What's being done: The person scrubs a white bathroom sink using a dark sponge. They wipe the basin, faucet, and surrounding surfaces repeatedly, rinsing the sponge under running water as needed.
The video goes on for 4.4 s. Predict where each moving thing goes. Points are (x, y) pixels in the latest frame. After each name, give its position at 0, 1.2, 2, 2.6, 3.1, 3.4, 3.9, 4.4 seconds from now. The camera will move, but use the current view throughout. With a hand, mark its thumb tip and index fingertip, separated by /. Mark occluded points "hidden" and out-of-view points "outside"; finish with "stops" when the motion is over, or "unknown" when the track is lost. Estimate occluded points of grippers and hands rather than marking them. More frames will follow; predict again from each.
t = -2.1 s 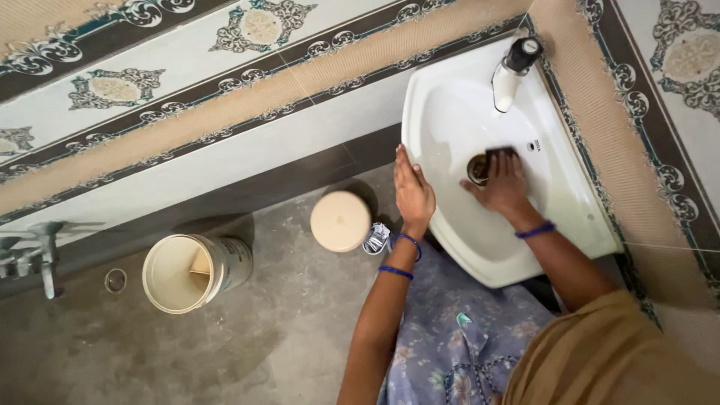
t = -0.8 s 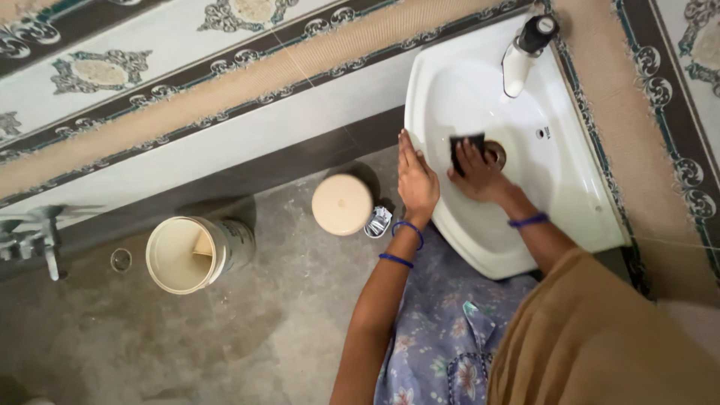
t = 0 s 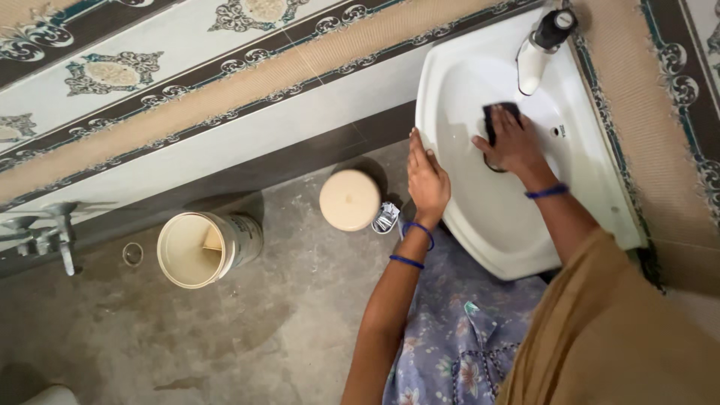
dark scouring sponge: (502, 118) (519, 136) (510, 126) (475, 97) (491, 74) (543, 105) (531, 102) (455, 66)
right hand: (473, 140)/(498, 108) (493, 158)/(516, 127) (474, 150)/(506, 116) (459, 124)/(469, 87) (470, 110)/(485, 68) (502, 135)/(539, 101) (498, 135)/(528, 98) (444, 94)/(456, 60)

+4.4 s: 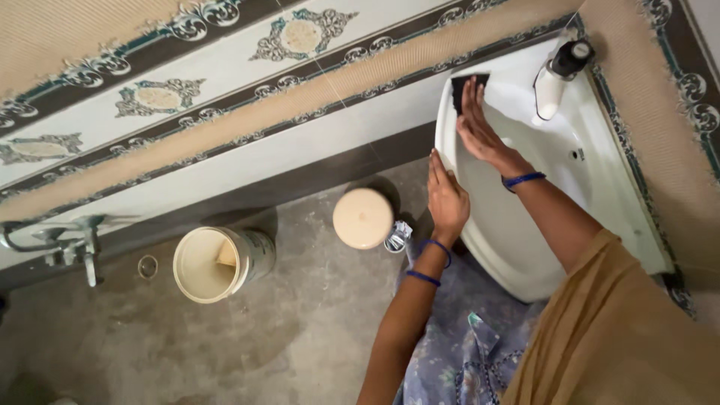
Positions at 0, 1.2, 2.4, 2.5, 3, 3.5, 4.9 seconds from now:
dark scouring sponge: (468, 90) (483, 115) (522, 215) (531, 226) (467, 149) (489, 235) (551, 254)
left hand: (451, 172)/(432, 149) (449, 170)/(433, 148) (454, 169)/(438, 147) (456, 170)/(439, 149) (454, 169)/(442, 149) (445, 170)/(433, 148) (536, 262)/(527, 258)
right hand: (457, 117)/(468, 84) (463, 126)/(481, 104) (508, 234)/(517, 212) (512, 248)/(525, 228) (478, 145)/(467, 135) (498, 252)/(487, 224) (561, 261)/(555, 237)

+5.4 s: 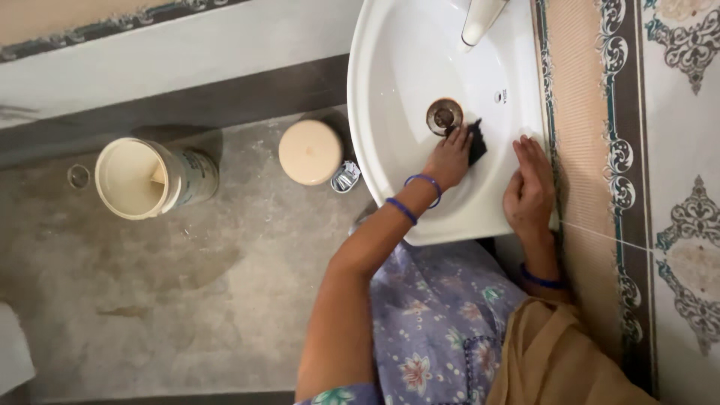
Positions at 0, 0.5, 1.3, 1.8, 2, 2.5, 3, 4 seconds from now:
dark scouring sponge: (469, 142) (451, 56) (503, 80) (448, 22) (519, 57) (511, 26) (517, 11) (499, 32)
left hand: (461, 158)/(467, 132) (453, 84)/(446, 46) (521, 101)/(490, 71) (485, 40)/(457, 17) (527, 91)/(522, 53) (530, 53)/(507, 20) (544, 32)/(513, 5) (520, 50)/(499, 17)
right hand: (525, 172)/(518, 142) (532, 168)/(522, 144) (538, 159)/(531, 131) stops

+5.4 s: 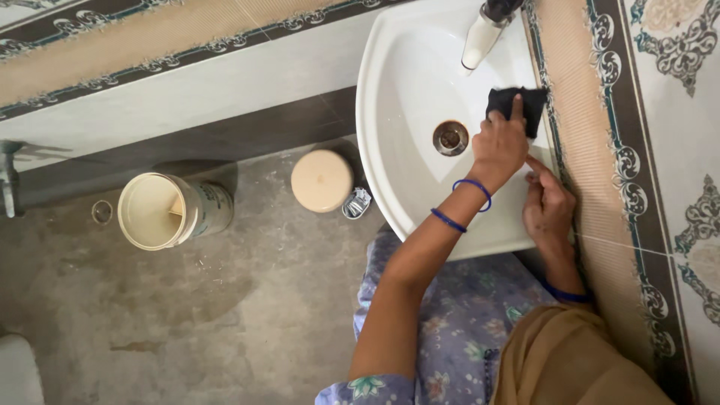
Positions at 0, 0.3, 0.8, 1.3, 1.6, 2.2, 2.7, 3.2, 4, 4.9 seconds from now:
dark scouring sponge: (516, 109) (513, 116) (466, 69) (433, 18) (444, 26) (372, 67) (371, 121) (385, 114) (379, 104) (402, 56)
left hand: (524, 123)/(517, 95) (525, 130)/(505, 104) (500, 78)/(475, 62) (448, 47)/(448, 11) (452, 60)/(460, 21) (398, 95)/(381, 59) (404, 148)/(380, 115) (419, 150)/(396, 116) (358, 148)/(342, 128) (359, 151)/(341, 127)
right hand: (541, 181)/(531, 158) (541, 180)/(534, 158) (541, 183)/(531, 162) (540, 183)/(532, 162) (542, 184)/(532, 166) (545, 182)/(534, 164) (548, 184)/(535, 164) (531, 181)/(523, 162) (383, 110)/(384, 88) (382, 82)/(398, 48)

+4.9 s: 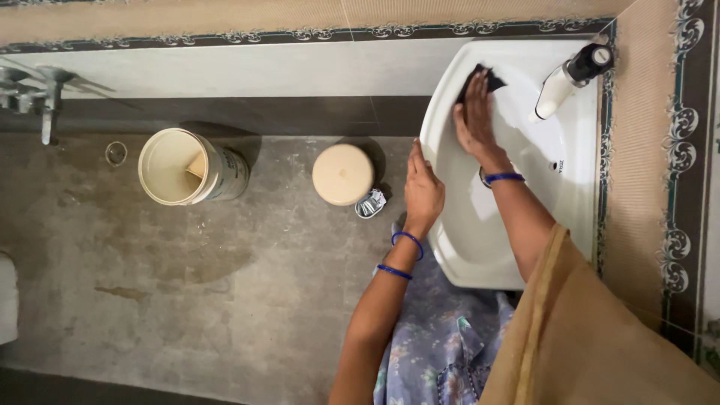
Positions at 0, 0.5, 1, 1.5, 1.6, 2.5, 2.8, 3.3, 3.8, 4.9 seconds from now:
dark scouring sponge: (480, 83) (518, 76) (490, 102) (517, 149) (521, 162) (478, 192) (469, 193) (468, 142) (456, 126) (453, 60)
left hand: (427, 165)/(415, 138) (427, 160)/(415, 135) (426, 160)/(414, 134) (423, 158)/(412, 134) (424, 157)/(412, 132) (427, 158)/(415, 135) (427, 157)/(416, 134) (427, 156)/(415, 133) (425, 155)/(414, 132) (404, 161)/(410, 143)
right hand: (455, 103)/(476, 74) (481, 90)/(520, 67) (464, 121)/(484, 92) (490, 173)/(511, 144) (492, 189)/(516, 160) (451, 199)/(470, 183) (447, 203)/(460, 182) (449, 152)/(461, 134) (458, 133)/(455, 120) (424, 78)/(450, 49)

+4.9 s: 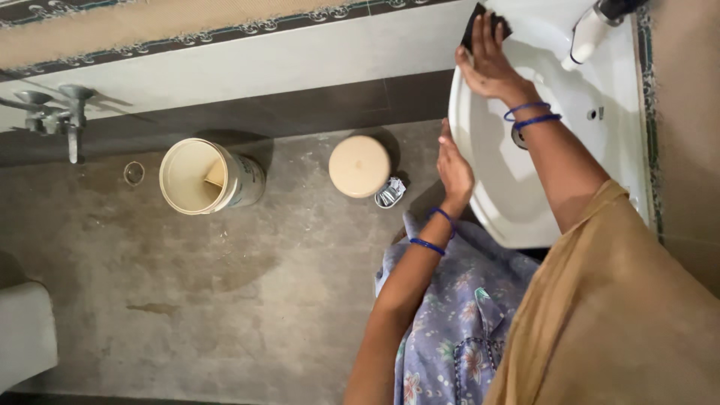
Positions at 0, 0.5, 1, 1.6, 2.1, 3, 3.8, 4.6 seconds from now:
dark scouring sponge: (485, 28) (476, 64) (487, 172) (487, 166) (564, 227) (632, 218) (639, 201) (618, 59)
left hand: (444, 137)/(446, 120) (429, 139)/(455, 119) (428, 115)/(464, 103) (483, 97)/(458, 83) (479, 98)/(459, 79) (478, 95)/(459, 77) (476, 98)/(458, 80) (465, 103)/(450, 85)
right hand: (456, 50)/(480, 18) (454, 90)/(471, 58) (484, 217)/(478, 181) (485, 181)/(489, 155) (547, 246)/(544, 226) (617, 224)/(615, 215) (617, 209)/(627, 187) (578, 80)/(609, 44)

